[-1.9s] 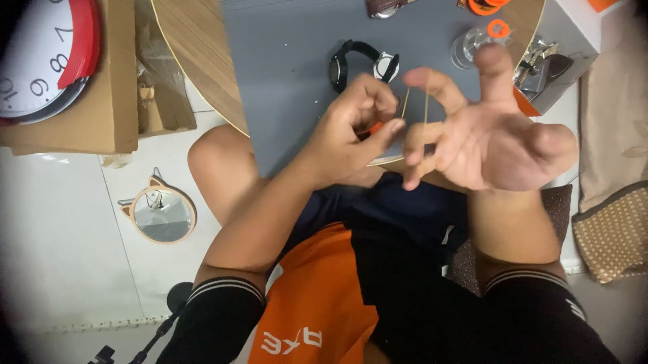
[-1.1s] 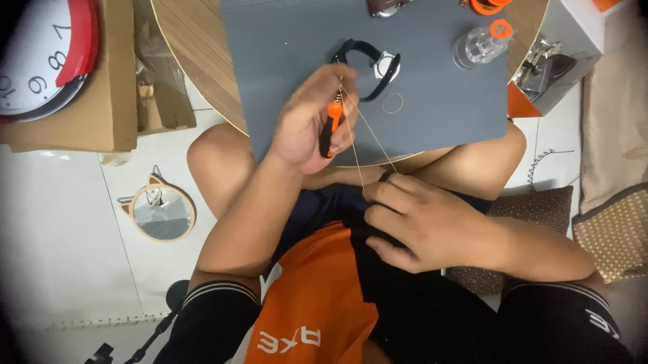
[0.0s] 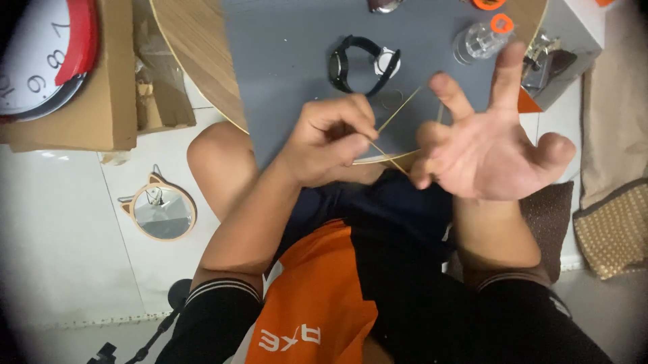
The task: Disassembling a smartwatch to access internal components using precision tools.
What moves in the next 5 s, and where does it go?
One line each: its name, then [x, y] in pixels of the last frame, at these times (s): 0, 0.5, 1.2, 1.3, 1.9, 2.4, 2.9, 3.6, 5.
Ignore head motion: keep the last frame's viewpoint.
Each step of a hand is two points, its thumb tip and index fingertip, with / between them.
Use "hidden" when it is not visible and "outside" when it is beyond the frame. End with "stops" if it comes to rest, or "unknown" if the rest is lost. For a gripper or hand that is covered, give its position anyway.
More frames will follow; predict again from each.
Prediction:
orange and black pliers: hidden hidden [319, 112] [325, 108] [337, 113] [345, 128] [344, 114] [348, 130] [386, 144]
yellow rubber band: [400, 134] [361, 156] [351, 138] [350, 135] [356, 138] [385, 139] [359, 136] [355, 144] [399, 153]
left hand: [363, 145]/[367, 137] [360, 129]/[373, 121] [302, 66]/[315, 58] [306, 60]/[317, 54] [313, 57]/[323, 58] [320, 64]/[338, 68] [302, 67]/[317, 65] [316, 71]/[331, 68] [379, 137]/[378, 80]
right hand: [546, 145]/[509, 53] [366, 240]/[351, 220] [354, 216]/[362, 210] [346, 210]/[353, 204] [348, 199]/[352, 195] [455, 151]/[442, 146] [449, 151]/[415, 137] [355, 177]/[381, 161] [381, 173]/[407, 184]

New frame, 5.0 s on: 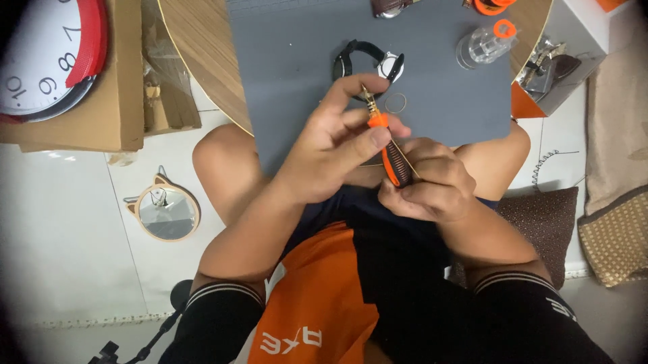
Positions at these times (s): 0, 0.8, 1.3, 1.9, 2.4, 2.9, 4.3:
orange and black pliers: [389, 148] [361, 122] [372, 128] [366, 106] [368, 119] stops
yellow rubber band: [402, 157] [398, 148] [398, 155] [382, 132] [373, 139] [383, 121] [380, 118]
left hand: [383, 141]/[382, 84] [358, 116]/[345, 52] [376, 118]/[371, 72] [370, 108]/[336, 71] [346, 118]/[329, 83] [377, 126]/[350, 104] [371, 120]/[342, 93]
right hand: [384, 177]/[410, 188] [395, 196]/[406, 196] [389, 199]/[394, 201] [366, 198]/[375, 185] [475, 136]/[435, 97] [414, 182]/[421, 133] [388, 137]/[390, 104]

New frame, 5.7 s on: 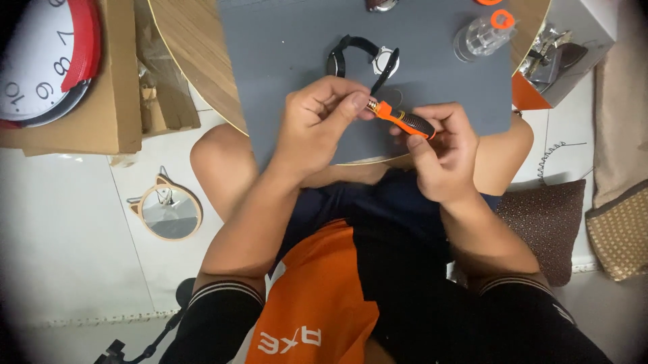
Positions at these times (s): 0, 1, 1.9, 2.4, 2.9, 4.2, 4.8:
orange and black pliers: [400, 118] [425, 103] [427, 105] [429, 117] [419, 121] [425, 142] [419, 151]
yellow rubber band: [402, 116] [429, 102] [426, 106] [429, 119] [418, 123] [424, 145] [416, 151]
black smartwatch: [336, 65] [340, 67] [341, 78] [347, 91] [356, 104] [358, 117] [359, 114]
left hand: [363, 96]/[370, 94] [351, 66]/[325, 54] [366, 112]/[341, 53] [368, 129]/[348, 59] [366, 136]/[365, 66] [378, 149]/[365, 77] [379, 145]/[362, 74]
right hand: [412, 135]/[419, 111] [432, 119]/[435, 95] [453, 110]/[420, 98] [460, 125]/[427, 106] [449, 129]/[418, 113] [456, 155]/[428, 128] [424, 165]/[427, 135]

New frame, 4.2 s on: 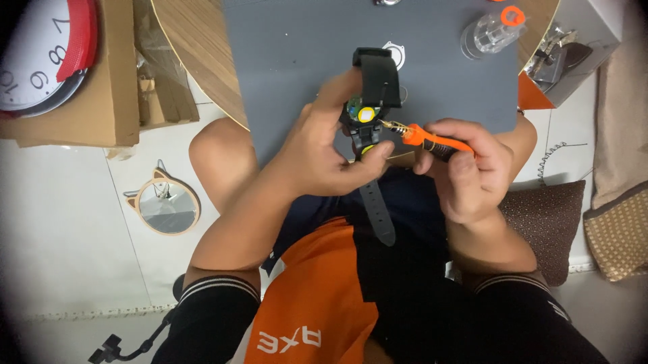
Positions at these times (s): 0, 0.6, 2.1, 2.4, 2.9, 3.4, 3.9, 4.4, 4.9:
orange and black pliers: [431, 142] [426, 151] [410, 151] [417, 152] [417, 149] [419, 151] [426, 148] [425, 147] [420, 147]
yellow rubber band: [430, 145] [423, 151] [411, 152] [416, 154] [416, 149] [417, 150] [426, 148] [424, 147] [419, 148]
left hand: [383, 148]/[372, 73] [384, 143]/[370, 70] [383, 144]/[369, 78] [383, 145]/[368, 75] [387, 144]/[375, 81] [385, 142]/[374, 80] [385, 150]/[375, 81] [388, 149]/[379, 87] [389, 150]/[379, 85]
right hand: [464, 155]/[435, 127] [431, 165]/[434, 134] [418, 165]/[425, 142] [421, 164]/[428, 138] [421, 163]/[429, 139] [423, 161]/[431, 138] [431, 162]/[440, 137] [433, 158]/[439, 136] [425, 161]/[433, 137]

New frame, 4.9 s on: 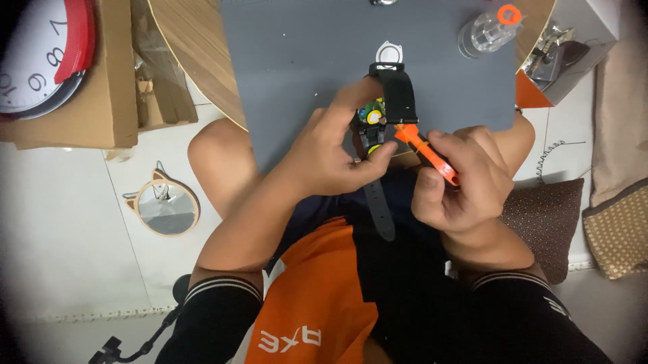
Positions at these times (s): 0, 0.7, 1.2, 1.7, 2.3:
orange and black pliers: [419, 146] [413, 148] [411, 155] [408, 149] [440, 125]
yellow rubber band: [418, 147] [413, 148] [411, 155] [408, 150] [439, 127]
black smartwatch: [372, 115] [371, 115] [371, 111] [370, 114] [345, 93]
left hand: [388, 149]/[378, 85] [389, 144]/[379, 80] [385, 145]/[377, 81] [387, 148]/[377, 82] [362, 124]/[361, 64]
right hand: [424, 160]/[432, 136] [418, 160]/[424, 136] [417, 168]/[423, 146] [420, 163]/[424, 141] [459, 144]/[459, 121]

